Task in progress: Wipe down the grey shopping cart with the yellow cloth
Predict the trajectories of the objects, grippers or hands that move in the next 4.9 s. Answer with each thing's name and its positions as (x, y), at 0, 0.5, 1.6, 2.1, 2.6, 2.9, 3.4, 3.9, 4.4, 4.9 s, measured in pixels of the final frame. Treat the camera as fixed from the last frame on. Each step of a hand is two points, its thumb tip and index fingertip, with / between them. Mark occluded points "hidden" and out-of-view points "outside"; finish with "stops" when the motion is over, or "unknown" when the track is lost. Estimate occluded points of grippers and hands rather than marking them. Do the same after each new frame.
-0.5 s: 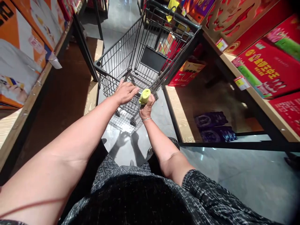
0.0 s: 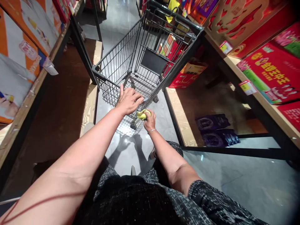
grey wire shopping cart: (142, 67) (141, 72) (146, 90) (148, 93) (149, 89) (147, 88) (151, 88) (152, 88) (151, 88) (149, 87)
yellow cloth: (143, 114) (148, 95) (121, 125) (132, 136) (127, 111) (158, 92) (153, 97) (118, 127) (130, 114) (127, 127)
left hand: (143, 99)/(142, 100) (143, 107)/(139, 102) (114, 116)/(117, 120) (113, 121)/(114, 121) (126, 128)/(122, 118) (125, 127)/(124, 117) (116, 130)/(121, 119) (105, 121)/(110, 118) (101, 118)/(101, 120) (118, 116)/(119, 110)
right hand: (147, 120)/(143, 113) (153, 101)/(147, 93) (124, 128)/(118, 125) (135, 135)/(130, 133) (135, 115)/(127, 108) (161, 92)/(158, 91) (156, 93)/(156, 95) (119, 132)/(113, 130) (133, 119)/(128, 113) (130, 130)/(125, 128)

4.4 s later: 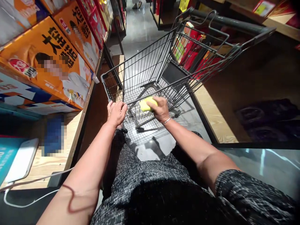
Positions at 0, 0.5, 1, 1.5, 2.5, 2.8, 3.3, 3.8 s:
grey wire shopping cart: (162, 76) (160, 76) (158, 77) (158, 81) (156, 88) (154, 86) (158, 80) (151, 82)
yellow cloth: (148, 104) (147, 117) (151, 92) (167, 84) (143, 117) (163, 90) (148, 112) (168, 93)
left hand: (126, 105)/(126, 108) (138, 103)/(139, 99) (133, 105)/(135, 100) (133, 106)/(136, 101) (127, 108)/(130, 101) (129, 108)/(131, 95) (141, 105)/(145, 96) (134, 97)/(135, 96)
right hand: (151, 108)/(146, 103) (149, 119)/(146, 119) (157, 93)/(151, 90) (173, 86)/(170, 82) (148, 117)/(143, 116) (162, 94)/(160, 90) (152, 116)/(147, 116) (174, 100)/(167, 91)

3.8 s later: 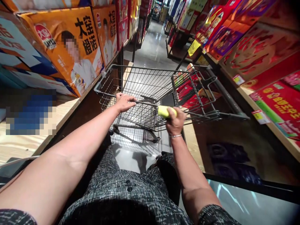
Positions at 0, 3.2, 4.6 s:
grey wire shopping cart: (156, 97) (156, 102) (155, 103)
yellow cloth: (166, 112) hidden (201, 114)
left hand: (136, 103)/(137, 103) (138, 112)/(145, 105) (139, 113)/(146, 105)

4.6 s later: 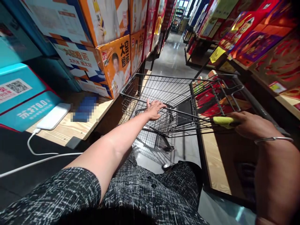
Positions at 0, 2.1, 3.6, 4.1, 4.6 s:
grey wire shopping cart: (174, 108) (177, 110) (190, 116) (210, 119) (189, 117)
yellow cloth: (225, 121) (252, 112) (285, 140) (180, 136) (281, 149)
left hand: (158, 115)/(166, 108) (169, 121)/(164, 116) (170, 133)/(181, 129) (202, 169)/(207, 127) (166, 113)/(161, 104)
right hand: (227, 117)/(224, 119) (250, 119)/(260, 114) (284, 152)/(290, 140) (171, 149)/(165, 144) (276, 158)/(280, 146)

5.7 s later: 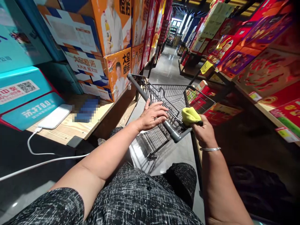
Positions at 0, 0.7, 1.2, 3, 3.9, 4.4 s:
grey wire shopping cart: (171, 111) (181, 111) (183, 115) (180, 117) (178, 122) (178, 122)
yellow cloth: (191, 116) (170, 101) (180, 110) hidden (168, 115) (169, 115)
left hand: (166, 117)/(167, 119) (159, 109)/(159, 104) (150, 102)/(151, 90) (159, 103)/(160, 99) (118, 98)/(111, 108) (128, 100)/(120, 108)
right hand: (188, 120)/(191, 117) (168, 105)/(171, 100) (180, 116)/(181, 112) unknown

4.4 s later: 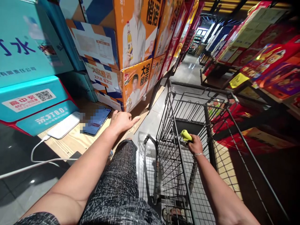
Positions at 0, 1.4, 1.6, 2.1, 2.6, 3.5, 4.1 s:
grey wire shopping cart: (197, 150) (196, 149) (194, 148) (196, 149) (194, 147) (187, 144) (186, 147)
yellow cloth: (186, 136) (205, 123) (214, 108) (206, 128) (203, 137) (170, 127) (211, 145)
left hand: (141, 117)/(130, 124) (175, 114)/(177, 100) (175, 114)/(178, 100) (177, 114)/(181, 102) (180, 114)/(181, 113) (179, 113)/(183, 110) (178, 115)/(182, 110)
right hand: (190, 143)/(187, 135) (210, 129)/(207, 121) (216, 118)/(218, 107) (211, 132)/(206, 128) (203, 139)/(200, 139) (168, 131)/(169, 124) (214, 147)/(208, 145)

